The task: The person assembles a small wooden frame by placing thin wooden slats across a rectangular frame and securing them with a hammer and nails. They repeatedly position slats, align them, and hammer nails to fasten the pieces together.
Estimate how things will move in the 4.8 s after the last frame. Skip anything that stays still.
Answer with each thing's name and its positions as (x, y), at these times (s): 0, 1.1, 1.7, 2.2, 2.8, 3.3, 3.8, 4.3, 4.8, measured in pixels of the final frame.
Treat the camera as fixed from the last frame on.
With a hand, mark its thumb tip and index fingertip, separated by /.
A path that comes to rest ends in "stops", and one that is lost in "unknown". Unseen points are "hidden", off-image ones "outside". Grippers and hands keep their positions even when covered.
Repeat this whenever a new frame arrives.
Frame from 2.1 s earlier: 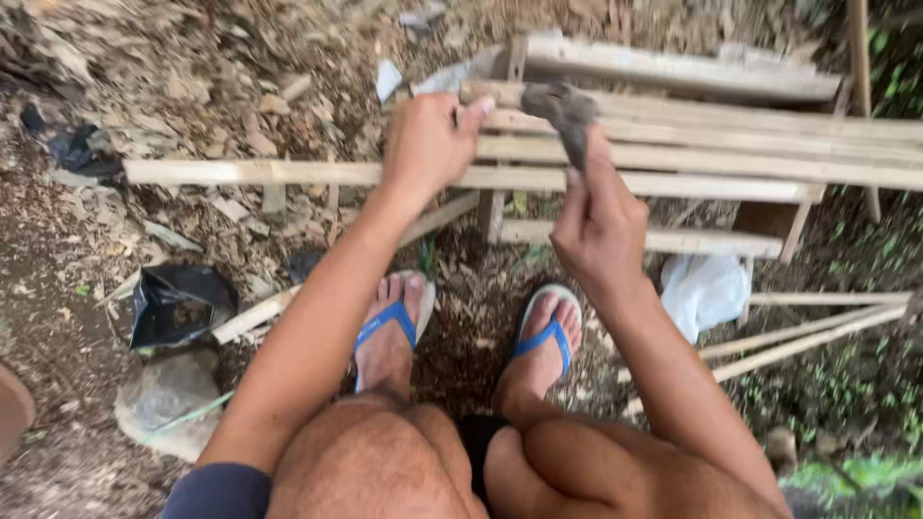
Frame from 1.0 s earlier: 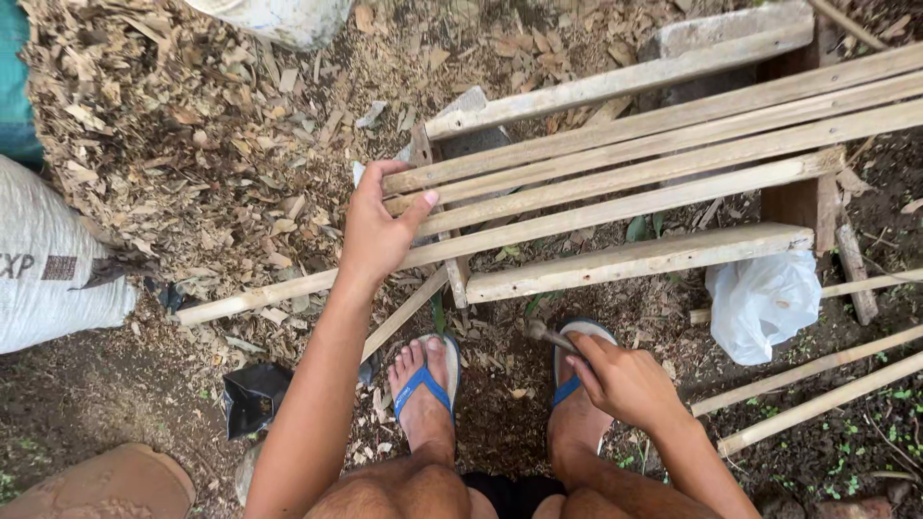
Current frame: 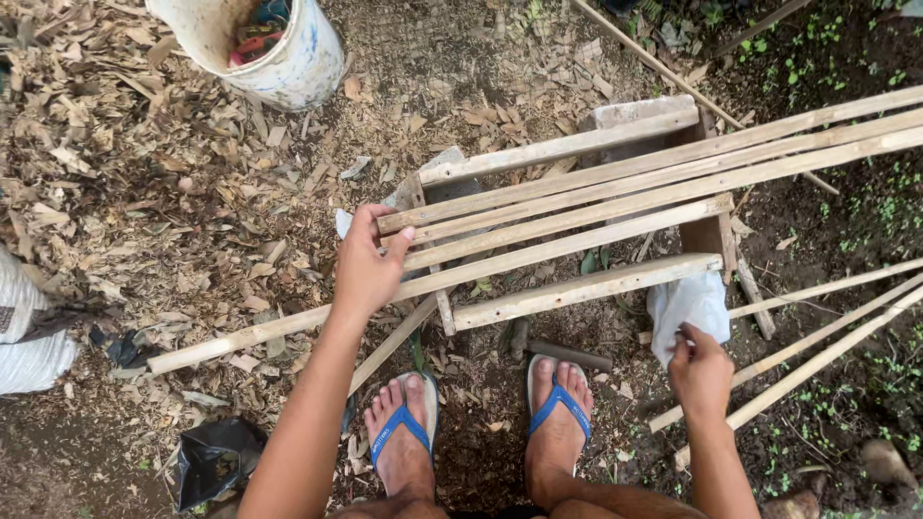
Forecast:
hammer: (555, 350) (555, 350) (555, 350) (555, 350) (555, 350) (555, 350) (555, 350) (523, 346) (503, 386)
small nail: hidden hidden hidden (450, 292) (433, 250) stops
left hand: (409, 231)/(388, 210) (398, 262)/(361, 225) (405, 253)/(374, 221) (432, 284)/(426, 270) (426, 254)/(425, 244) stops
right hand: (682, 331)/(686, 321) (675, 327)/(680, 324) (698, 347)/(703, 340) (469, 299)/(468, 290) (498, 252)/(493, 238) (491, 249)/(489, 239) (534, 346)/(528, 334) (541, 355)/(549, 337) (544, 403)/(539, 380)

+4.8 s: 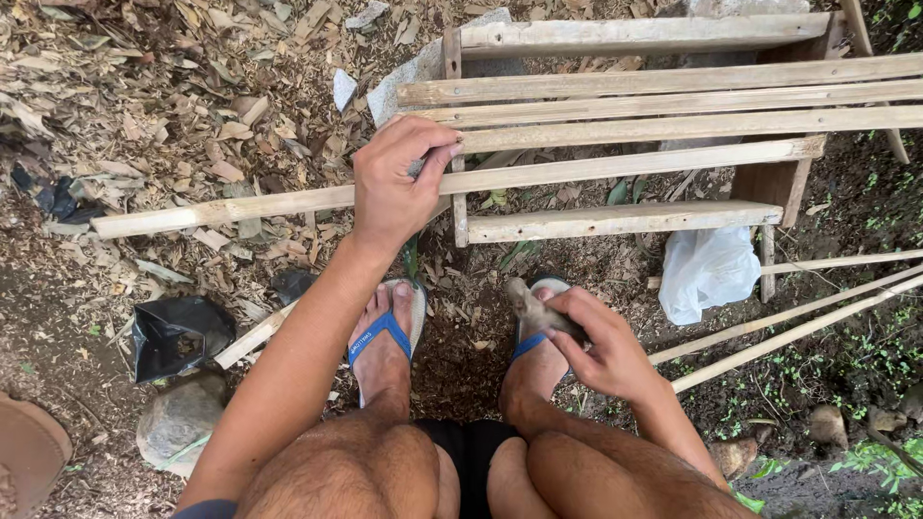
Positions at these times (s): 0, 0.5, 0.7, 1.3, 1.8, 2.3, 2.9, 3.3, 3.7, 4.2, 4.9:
hammer: (548, 317) (454, 177) (464, 172) (440, 160) (489, 170) (478, 155) (501, 151) (484, 148) (463, 155) (486, 168) (540, 167)
left hand: (452, 145)/(455, 136) (453, 147)/(454, 138) (455, 146)/(455, 135) (455, 148)/(453, 142) (421, 147)/(382, 118) (421, 143)/(401, 142) (420, 142)/(405, 150) (423, 143)/(406, 154) (422, 144)/(408, 148) stops
right hand: (549, 332)/(548, 309) (536, 193)/(527, 147) (534, 187)/(522, 136) (540, 183)/(532, 135) (562, 196)/(560, 166) (553, 191)/(547, 160) (570, 186)/(572, 140) (555, 189)/(554, 146) (557, 198)/(560, 153) (565, 197)/(560, 177) (587, 191)/(595, 153)

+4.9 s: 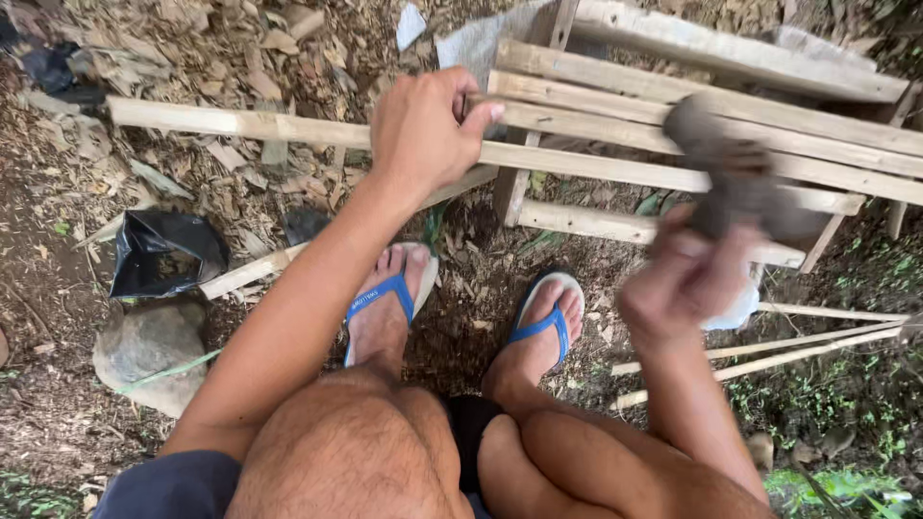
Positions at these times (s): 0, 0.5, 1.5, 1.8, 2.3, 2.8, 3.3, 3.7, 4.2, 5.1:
hammer: (727, 176) (583, 132) (575, 130) (584, 122) (578, 120) (569, 124) (564, 120) (649, 175) (507, 282) (526, 255)
wooden frame with nailed slats: (689, 133) (689, 133) (689, 133) (689, 133) (689, 133) (689, 133) (689, 133) (691, 138) (683, 160) (704, 133)
left hand: (498, 111)/(477, 111) (496, 107)/(475, 114) (500, 105)/(472, 110) (495, 107)/(479, 109) (497, 104)/(480, 104) (492, 110)/(477, 118) (492, 102)/(475, 109) (493, 92)/(468, 69) (478, 60)/(481, 66) (494, 74)/(454, 9)
right hand: (670, 202)/(696, 167) (630, 199)/(646, 162) (618, 201)/(628, 151) (613, 196)/(623, 150) (610, 199)/(623, 142) (596, 194)/(609, 140) (585, 186)/(597, 134) (635, 225)/(660, 179) (526, 313)/(530, 284) (544, 290)/(544, 258)

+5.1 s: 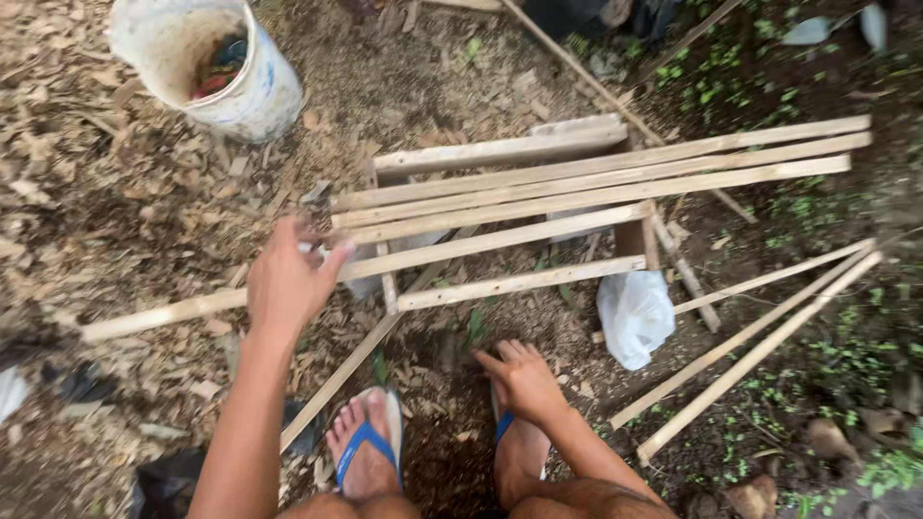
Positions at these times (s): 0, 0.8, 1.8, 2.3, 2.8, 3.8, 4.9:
long bamboo slat: (378, 264) (386, 257) (357, 265) (362, 266) (368, 267) (350, 262) (386, 273)
left hand: (351, 248)/(310, 226) (348, 272)/(321, 240) (411, 312)/(394, 271) (411, 310)/(395, 274) (412, 310)/(397, 280) (412, 302)/(402, 273) (368, 281)/(362, 264)
right hand: (493, 376)/(478, 350) (498, 264)/(495, 239) (630, 320)/(637, 312) (629, 311)/(637, 309) (623, 318)/(628, 308) (633, 316)/(642, 322) (644, 232)/(658, 218)

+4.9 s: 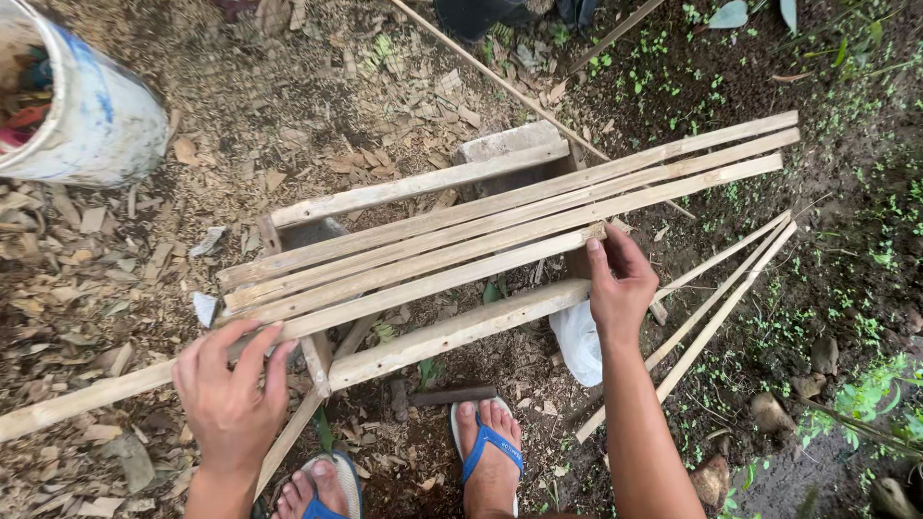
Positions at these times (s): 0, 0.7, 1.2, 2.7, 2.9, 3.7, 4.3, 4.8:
long bamboo slat: (310, 323) (330, 336) (338, 323) (271, 319) (272, 318) (269, 320) (266, 324) (263, 323)
left hand: (286, 346)/(274, 329) (289, 360)/(263, 339) (297, 346)/(225, 312) (360, 378)/(325, 332) (393, 354)/(364, 300) (402, 319)/(383, 275) (393, 337)/(376, 286) (377, 332)/(367, 292)
right hand: (591, 242)/(603, 224) (599, 258)/(612, 239) (594, 242)/(601, 230) (586, 316)/(588, 314) (583, 314)/(588, 312) (607, 326)/(614, 320) (609, 325)/(617, 312) (604, 328)/(610, 314)

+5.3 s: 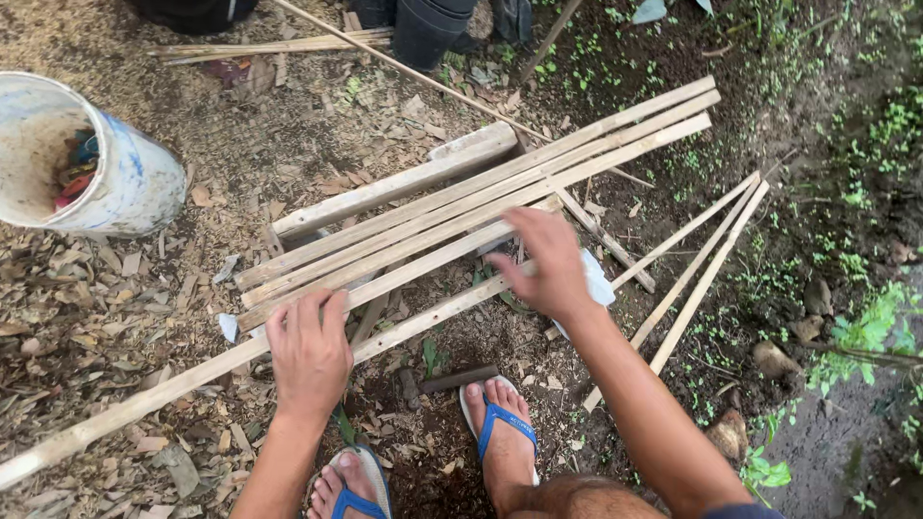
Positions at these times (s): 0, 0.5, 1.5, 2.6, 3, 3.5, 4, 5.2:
hammer: (446, 382) (446, 382) (446, 382) (450, 407) (496, 374) (634, 209) (598, 190) (497, 342)
long bamboo slat: (288, 333) (290, 333) hidden (679, 299) stops
left hand: (334, 321)/(339, 292) (407, 340)/(398, 310) (400, 335)/(391, 321) (412, 341)/(391, 321) (421, 332)/(370, 263) (437, 333)/(389, 243) (434, 334)/(389, 243) (409, 303)/(393, 262)
right hand: (495, 257)/(510, 217) (409, 291)/(418, 261) outside/(770, 67) (447, 405)/(445, 375) (510, 381)/(506, 369) (619, 233)/(619, 221) (605, 229)/(606, 215) (509, 353)/(507, 330)

